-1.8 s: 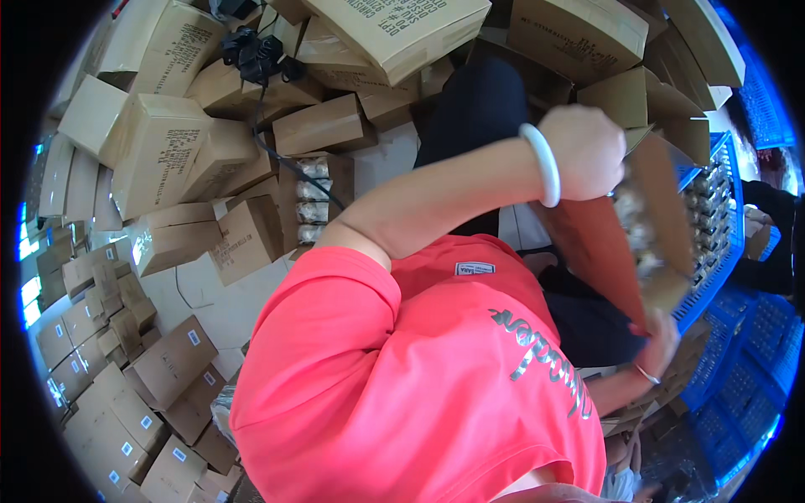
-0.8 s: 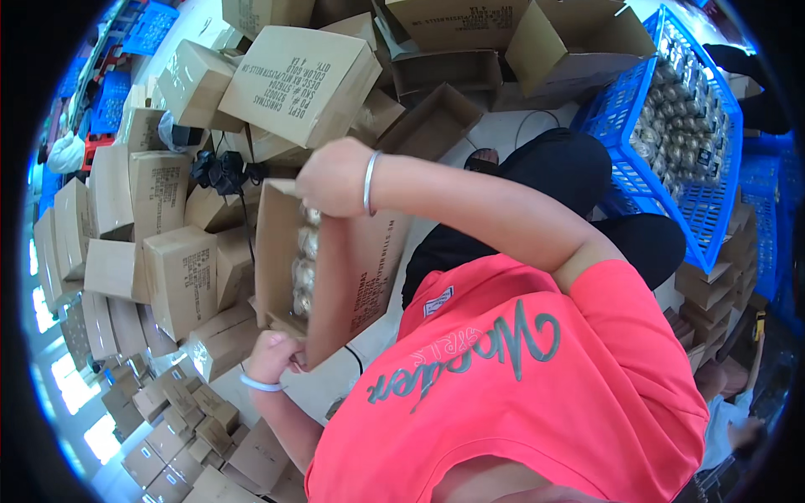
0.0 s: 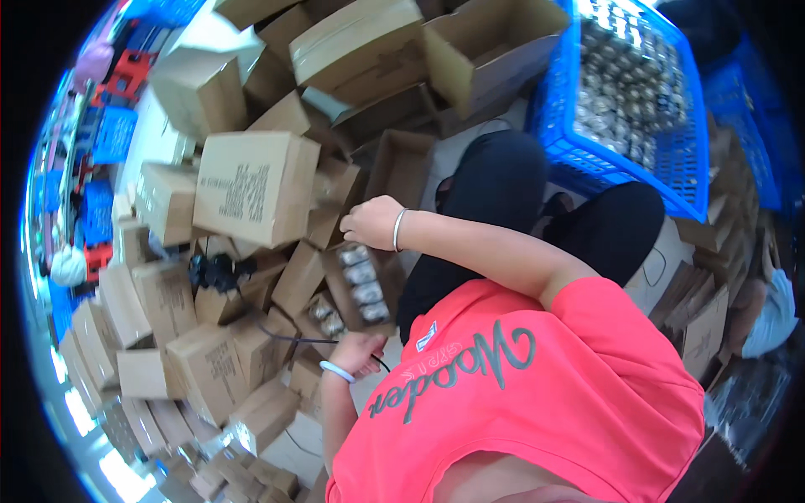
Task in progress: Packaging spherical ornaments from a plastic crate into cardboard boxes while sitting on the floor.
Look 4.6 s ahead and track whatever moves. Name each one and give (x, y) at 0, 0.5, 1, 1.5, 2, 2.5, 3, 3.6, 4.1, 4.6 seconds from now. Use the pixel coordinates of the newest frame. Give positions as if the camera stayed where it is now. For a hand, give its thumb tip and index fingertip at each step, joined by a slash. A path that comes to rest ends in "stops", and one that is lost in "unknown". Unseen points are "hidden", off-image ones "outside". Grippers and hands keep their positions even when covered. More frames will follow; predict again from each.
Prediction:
bunch of clear ornament packs: hidden (610, 128) (610, 128) (570, 132) (590, 143) (608, 152) (657, 146) (574, 142) (641, 94) (644, 144)
left hand: (380, 337)/(380, 346) (470, 98)/(459, 47) (594, 89)/(608, 67) (560, 100)/(534, 73) (582, 127)/(563, 105) (607, 140)/(594, 143) (631, 135)/(612, 125) (577, 126)/(571, 107) (653, 92)/(625, 72) (652, 156)/(634, 104)
right hand: (353, 235)/(354, 232) (648, 159)/(647, 157) (674, 122)/(681, 126) (646, 88)/(658, 93) (579, 162)/(578, 146) (581, 163)/(574, 144) (677, 163)/(689, 163) (600, 167)/(592, 157) (660, 100)/(667, 112) (655, 157)/(657, 172)

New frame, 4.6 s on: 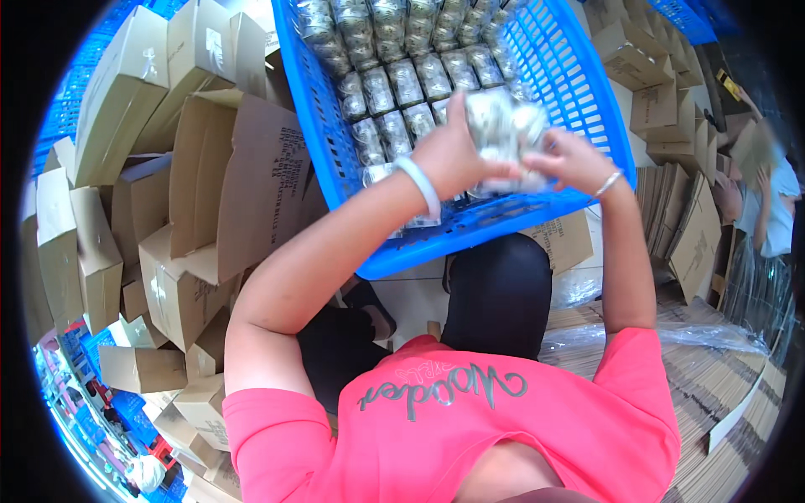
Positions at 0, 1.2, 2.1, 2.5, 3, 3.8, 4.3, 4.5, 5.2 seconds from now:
open cardboard box: hidden hidden hidden (304, 373) (304, 373) (304, 373) (304, 373) (304, 373) (301, 348)
bunch of clear ornament packs: (503, 138) (455, 176) (243, 442) (243, 461) (290, 384) (317, 359) (308, 359) (306, 371) (305, 343)
left hand: (513, 175)/(455, 98) (391, 154)/(392, 172) (264, 496)/(215, 454) (239, 484)/(211, 449) (300, 417)/(285, 404) (291, 376)/(304, 365) (272, 366)/(292, 368) (269, 374)/(285, 372) (298, 362)/(282, 362)
right hand: (524, 157)/(542, 162) (492, 102)/(495, 103) (261, 457)/(205, 373) (183, 400)/(160, 362) (294, 348)/(280, 328) (287, 338)/(293, 312) (278, 343)/(296, 328) (282, 356)/(303, 342) (302, 314)/(286, 291)

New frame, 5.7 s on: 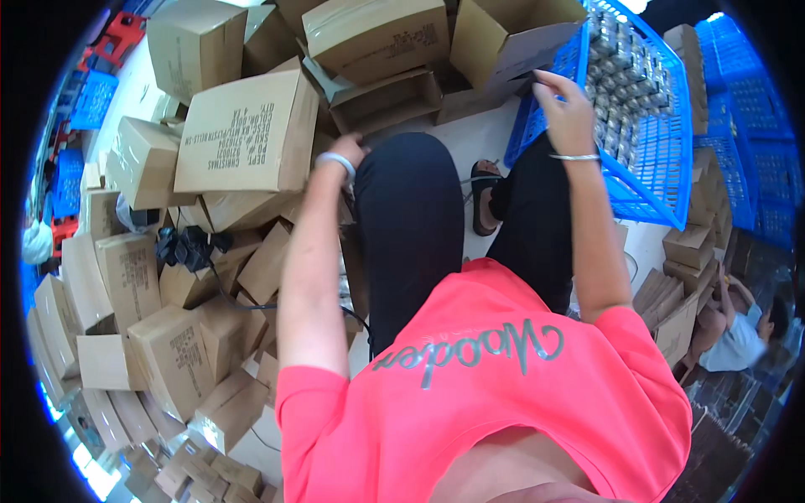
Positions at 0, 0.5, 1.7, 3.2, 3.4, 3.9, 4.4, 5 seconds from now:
open cardboard box: (384, 136) (381, 180) hidden hidden hidden hidden hidden hidden
open cardboard box: (513, 38) (513, 38) (548, 165) (551, 172) stops
bunch of clear ornament packs: hidden hidden hidden (612, 59) (609, 66) (619, 64) (612, 81) (650, 99)
left hand: (366, 148)/(360, 138) (338, 195)/(339, 197) (463, 155)/(475, 148) (602, 29)/(580, 9) (605, 41)/(579, 10) (615, 46)/(582, 8) (610, 66)/(578, 38) (642, 98)/(612, 29)
right hand: (541, 88)/(543, 74) (609, 146)/(606, 144) (636, 173)/(638, 170) (635, 81)/(637, 83) (637, 80)/(637, 84) (656, 84)/(645, 89) (646, 92)/(633, 100) (693, 171)/(686, 152)

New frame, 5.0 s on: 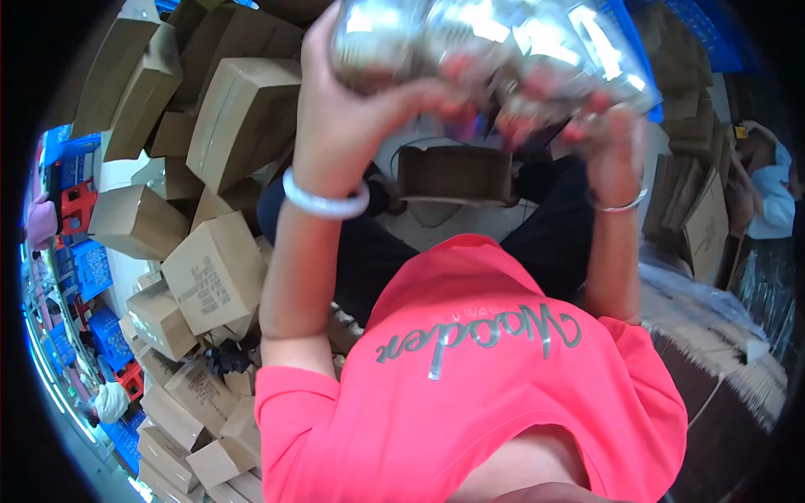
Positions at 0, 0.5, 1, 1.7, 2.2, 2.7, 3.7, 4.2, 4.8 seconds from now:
open cardboard box: (454, 174) (454, 174) (454, 174) (447, 156) (436, 193) (374, 198) hidden hidden hidden
bunch of clear ornament packs: (491, 57) (469, 198) (441, 194) (447, 152) (437, 186) (377, 192) hidden hidden hidden
left hand: (448, 97)/(371, 14) (438, 222)/(402, 172) (411, 188)/(392, 159) (398, 153)/(389, 150) (453, 227)/(452, 215) (375, 211)/(357, 203) (323, 181)/(311, 172) (362, 107)/(363, 108) (447, 298)/(448, 301)
right hand: (616, 107)/(602, 72) (515, 217)/(538, 189) (481, 206)/(496, 189) (491, 165)/(501, 158) (472, 165)/(465, 160) (444, 152)/(430, 154) (641, 139)/(644, 134) (548, 200)/(546, 200) (606, 197)/(623, 204)

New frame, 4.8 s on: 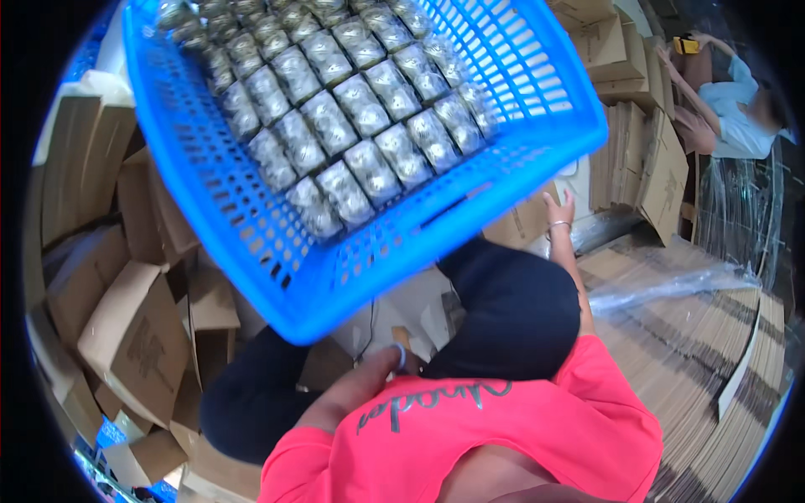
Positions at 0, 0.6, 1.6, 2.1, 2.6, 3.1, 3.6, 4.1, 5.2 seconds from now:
open cardboard box: (176, 214) (176, 214) (176, 214) (207, 220) (236, 327) (256, 343) (279, 319) (333, 371) (360, 291)
bunch of clear ornament packs: hidden hidden hidden hidden hidden hidden hidden (320, 138) (337, 99)
left hand: (418, 388)/(422, 383) (442, 330)/(439, 331) (227, 222)/(274, 197) (221, 247)/(224, 246) (261, 373)/(261, 372) (284, 404)/(278, 401) (319, 339)/(317, 336) (329, 411)/(329, 410) (293, 142)/(290, 141)
right hand: (543, 195)/(565, 190) (589, 185)/(598, 187) (412, 225)/(405, 181) (414, 197)/(418, 163) (407, 198)/(421, 161) (408, 196)/(418, 155) (400, 192)/(410, 153) (404, 193)/(411, 153) (399, 105)/(405, 114)

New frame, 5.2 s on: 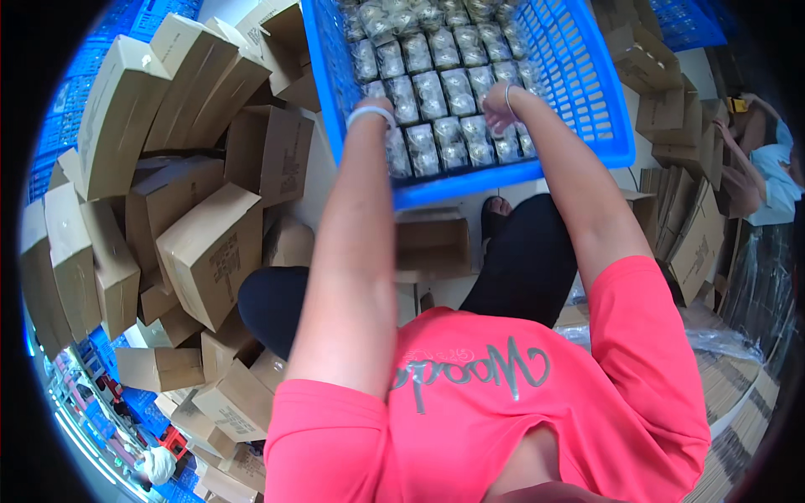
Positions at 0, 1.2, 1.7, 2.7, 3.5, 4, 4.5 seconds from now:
open cardboard box: (431, 245) (431, 245) (431, 245) (431, 245) (431, 245) (431, 245) (404, 246)
bunch of clear ornament packs: (434, 96) (439, 122) (298, 372) (415, 297) (413, 285) (409, 254) (401, 247)
left hand: (390, 118)/(386, 118) (406, 108)/(344, 85) (260, 368)/(162, 337) (390, 318)/(350, 300) (394, 279)/(368, 251) (389, 251)/(362, 226) (379, 243)/(349, 213)
right hand: (481, 114)/(483, 123) (502, 104)/(506, 121) (448, 330)/(473, 260) (470, 278)/(483, 259) (446, 260)/(450, 242) (458, 244)/(462, 227) (460, 240)/(467, 216)

